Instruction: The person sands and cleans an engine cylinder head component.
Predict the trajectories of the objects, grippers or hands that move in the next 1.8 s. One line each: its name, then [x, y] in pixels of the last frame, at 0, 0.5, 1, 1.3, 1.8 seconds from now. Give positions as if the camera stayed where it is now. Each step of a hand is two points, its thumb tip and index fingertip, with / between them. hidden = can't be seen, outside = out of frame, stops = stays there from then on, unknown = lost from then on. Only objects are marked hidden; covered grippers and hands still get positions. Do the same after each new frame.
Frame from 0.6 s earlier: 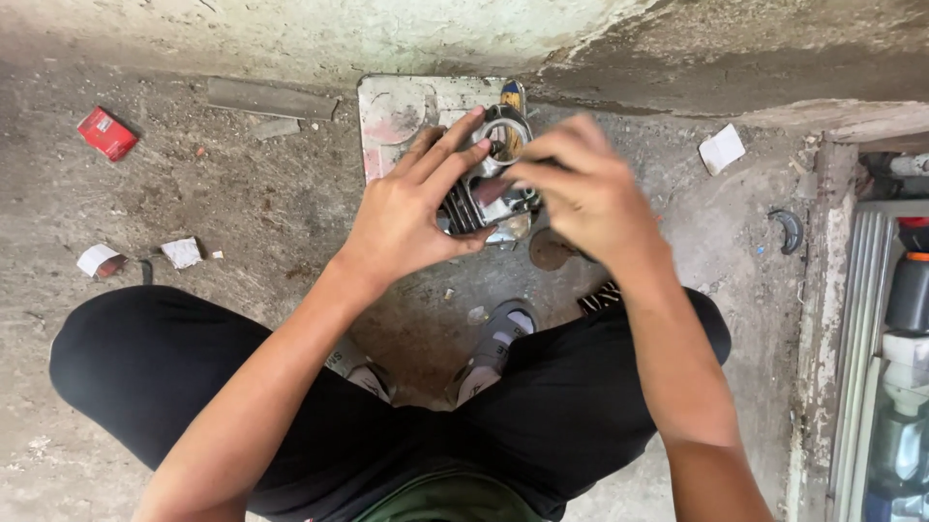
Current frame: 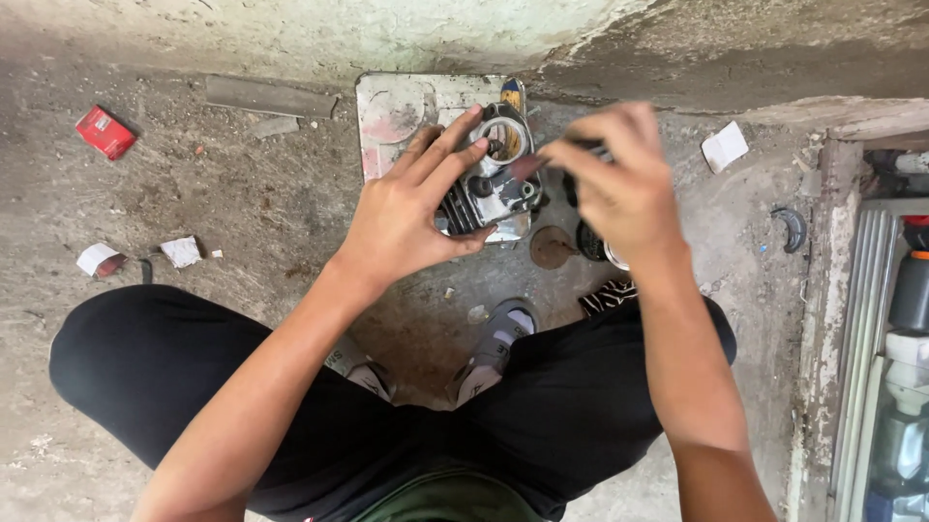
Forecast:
dark stick tool wrapped with reddish sandpaper: [555, 157] [568, 146] [553, 157] [516, 185] [521, 179]
right hand: [570, 152]/[544, 157] [565, 148]/[556, 136] [545, 158]/[540, 149] [523, 188]/[508, 183] [527, 189]/[518, 181]

